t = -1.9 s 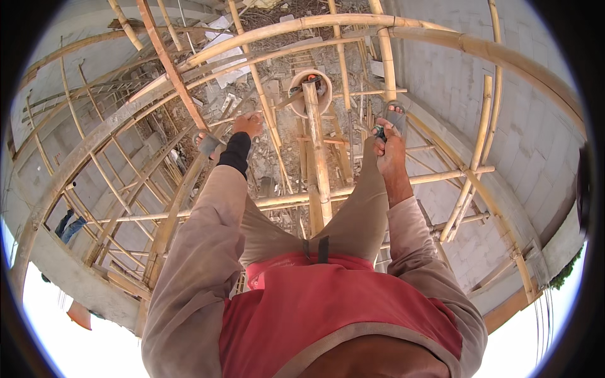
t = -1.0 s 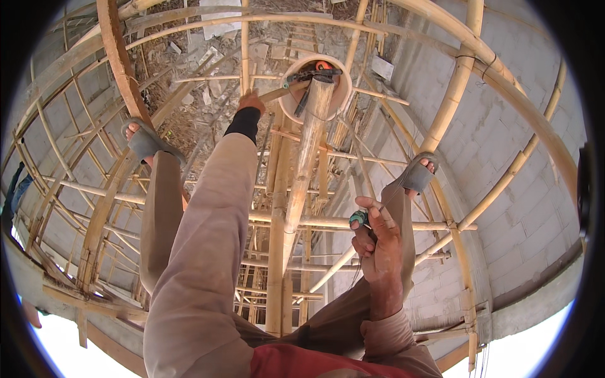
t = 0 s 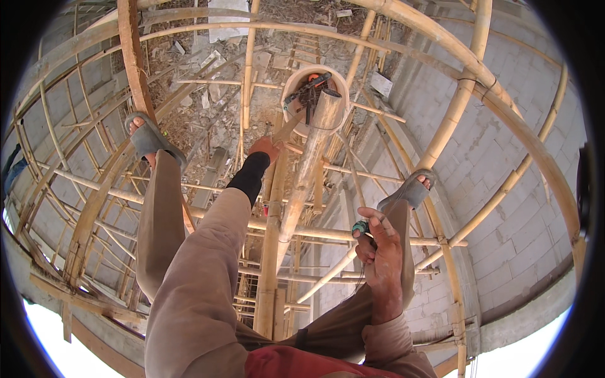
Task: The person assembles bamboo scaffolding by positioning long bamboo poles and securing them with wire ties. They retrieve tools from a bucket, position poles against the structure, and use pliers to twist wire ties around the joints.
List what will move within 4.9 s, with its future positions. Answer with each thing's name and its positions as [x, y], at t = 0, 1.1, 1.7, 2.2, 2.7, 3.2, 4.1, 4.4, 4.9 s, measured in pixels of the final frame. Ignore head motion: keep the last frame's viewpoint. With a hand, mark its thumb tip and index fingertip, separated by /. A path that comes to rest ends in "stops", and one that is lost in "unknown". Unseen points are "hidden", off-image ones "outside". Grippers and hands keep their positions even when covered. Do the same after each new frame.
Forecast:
pale plastic tool bucket: [316, 99] [316, 99] [316, 99] [316, 100] [313, 89] [299, 59] [259, 73] [250, 106] [187, 205]
wooden-handled hammer: [289, 128] [261, 168] [350, 183] [361, 200] [362, 190] [357, 191] [339, 193] [301, 184] [316, 224]
small green and black spool: [361, 230] [342, 217] [345, 211] [348, 206] [347, 205] [343, 204] hidden hidden hidden
left hand: [282, 145]/[270, 144] [248, 205]/[253, 214] [324, 253]/[327, 255] [299, 134]/[303, 121] [310, 112]/[307, 107] [289, 89]/[287, 82] [246, 98]/[251, 102] [230, 166]/[236, 165] [185, 322]/[212, 306]
right hand: [377, 216]/[364, 211] [353, 209]/[341, 203] [340, 182]/[338, 179] [358, 189]/[352, 192] [355, 188]/[354, 187] [350, 188]/[345, 183] [331, 199]/[331, 184] [286, 201]/[300, 187] [312, 281]/[343, 230]

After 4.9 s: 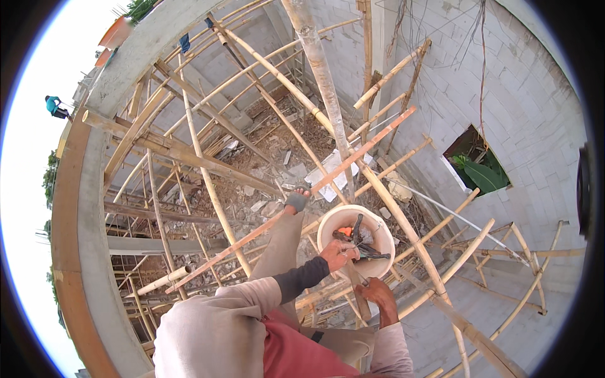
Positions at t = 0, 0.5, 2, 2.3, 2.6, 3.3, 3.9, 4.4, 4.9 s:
pale plastic tool bucket: [355, 242] [327, 225] [253, 232] [263, 225] [289, 216] [366, 231] [408, 284] [417, 296] [405, 283]
wooden-handled hammer: [357, 283] [371, 272] [266, 300] [288, 293] [308, 292] [344, 329] [359, 367] [365, 367] [357, 345]
small green and black spool: hidden hidden [369, 197] [297, 259] [341, 271] [426, 286] hidden hidden hidden
thin tie wire: hidden hidden hidden hidden hidden [303, 197] [385, 241] [389, 273] [390, 251]
left hand: [354, 253]/[355, 259] [340, 233]/[347, 232] [219, 227]/[245, 227] [241, 218]/[269, 219] [265, 202]/[292, 213] [363, 211]/[367, 232] [440, 290]/[411, 304] [431, 311]/[402, 315] [413, 265]/[396, 277]
right hand: [356, 290]/[367, 287] [377, 270]/[384, 266] [365, 175]/[365, 179] [289, 243]/[291, 240] [291, 244]/[288, 241] [438, 286]/[429, 275] [401, 255]/[400, 251] [393, 242]/[396, 243] [390, 244]/[393, 243]

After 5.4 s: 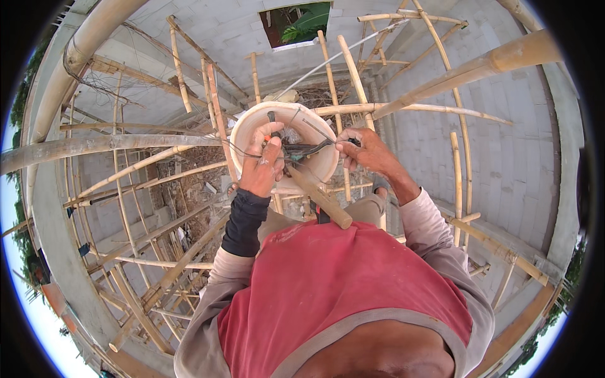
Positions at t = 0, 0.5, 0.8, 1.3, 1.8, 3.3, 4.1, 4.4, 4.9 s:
pale plastic tool bucket: [285, 147] [300, 149] [310, 152] [316, 153] [303, 142] [349, 160] [352, 155] [358, 162] [367, 171]
wooden-handled hammer: [317, 195] [362, 168] [368, 162] [324, 170] [345, 184] [392, 143] [379, 138] [373, 131] [394, 149]
thin tie wire: [241, 151] [260, 140] [255, 160] [280, 129] [265, 128] [308, 145] [314, 133] [323, 127] [324, 127]
long metal nail: [320, 130] [308, 142] [300, 151] [291, 151] [267, 149] hidden [350, 135] hidden hidden
left hand: [275, 136]/[284, 128] [274, 137]/[288, 136] [292, 138]/[303, 143] [284, 128]/[286, 144] [264, 118]/[265, 134] [346, 147]/[335, 162] [353, 130]/[344, 151] [364, 136]/[349, 154] [364, 138]/[343, 153]
right hand: [337, 147]/[340, 150] [295, 162]/[300, 154] [308, 167]/[313, 157] [347, 165]/[347, 161] [385, 202]/[384, 197] [373, 154]/[377, 139] [362, 154]/[366, 134] [368, 161]/[367, 140] [381, 165]/[373, 154]

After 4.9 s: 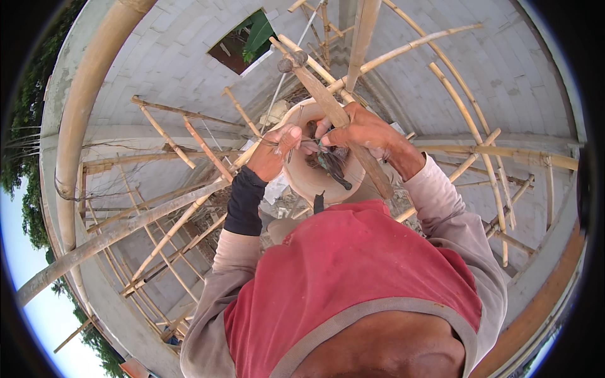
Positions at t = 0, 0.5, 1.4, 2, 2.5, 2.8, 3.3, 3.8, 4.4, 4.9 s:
pale plastic tool bucket: [323, 154] [349, 126] [329, 121] [343, 112] [347, 107] [360, 102] [392, 115] [389, 122] [387, 122] [392, 123]
wooden-handled hammer: [338, 118] [378, 100] [371, 92] [381, 87] [400, 86] [419, 89] [438, 112] [442, 125] stops
thin tie wire: [262, 139] [219, 168] [283, 152] [293, 105] [305, 77] [326, 102] [354, 111] [354, 111] [350, 107] [356, 111]
long metal nail: hidden hidden [303, 138] [311, 108] [337, 104] [352, 102] [375, 99] [363, 103] hidden hidden
left hand: [298, 128]/[296, 149] [197, 152]/[213, 158] [299, 146]/[297, 156] [267, 94]/[282, 97] [282, 58]/[289, 70] [331, 85]/[338, 92] [382, 101]/[384, 105] [372, 109]/[372, 108] [372, 109]/[369, 102] [390, 137]/[364, 131]
right hand: [332, 142]/[323, 134] [361, 113]/[356, 105] [351, 90]/[348, 82] [359, 89]/[358, 80] [376, 80]/[371, 72] [397, 80]/[393, 71] [421, 100]/[420, 90] [430, 111]/[428, 100] [423, 112]/[419, 102] [429, 113]/[428, 104]

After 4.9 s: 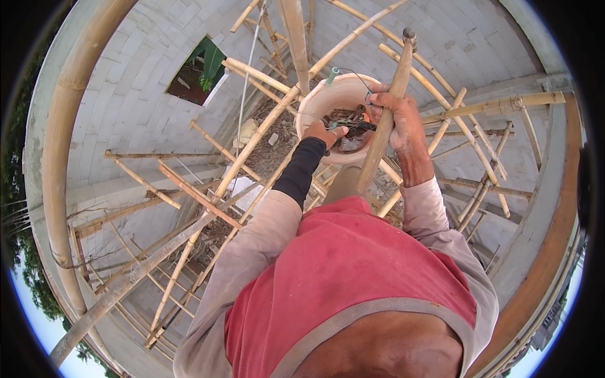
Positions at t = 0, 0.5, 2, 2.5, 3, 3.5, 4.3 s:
pale plastic tool bucket: [342, 119] [353, 116] [364, 123] [369, 128] [363, 135] [360, 139] [359, 141]
wooden-handled hammer: [391, 109] [405, 112] [417, 127] [424, 132] [416, 136] [412, 138] [409, 139]
thin tie wire: [310, 116] [320, 108] [303, 121] hidden hidden hidden hidden
left hand: [350, 131]/[324, 133] [353, 133]/[333, 125] [310, 117]/[302, 114] [280, 112]/[274, 116] [285, 190]/[290, 193] [276, 196]/[274, 198] [283, 225]/[280, 228]
right hand: [376, 98]/[374, 89] [388, 100]/[387, 90] [404, 114]/[400, 103] [411, 119]/[407, 107] [400, 127]/[397, 116] [395, 130]/[392, 118] [392, 132]/[389, 121]

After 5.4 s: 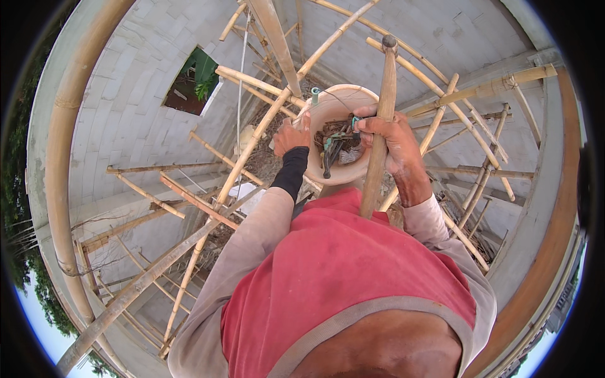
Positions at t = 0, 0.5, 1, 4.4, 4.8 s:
pale plastic tool bucket: [340, 135] [347, 138] [348, 139] [470, 76] [472, 72]
wooden-handled hammer: [383, 125] [386, 130] [389, 131] [493, 98] [491, 95]
left hand: [309, 117]/[290, 123] [315, 112]/[301, 118] [316, 116]/[300, 119] unknown
right hand: [363, 125]/[360, 113] [367, 131]/[362, 118] [367, 130]/[364, 118] [498, 91]/[498, 93] [495, 86]/[496, 91]

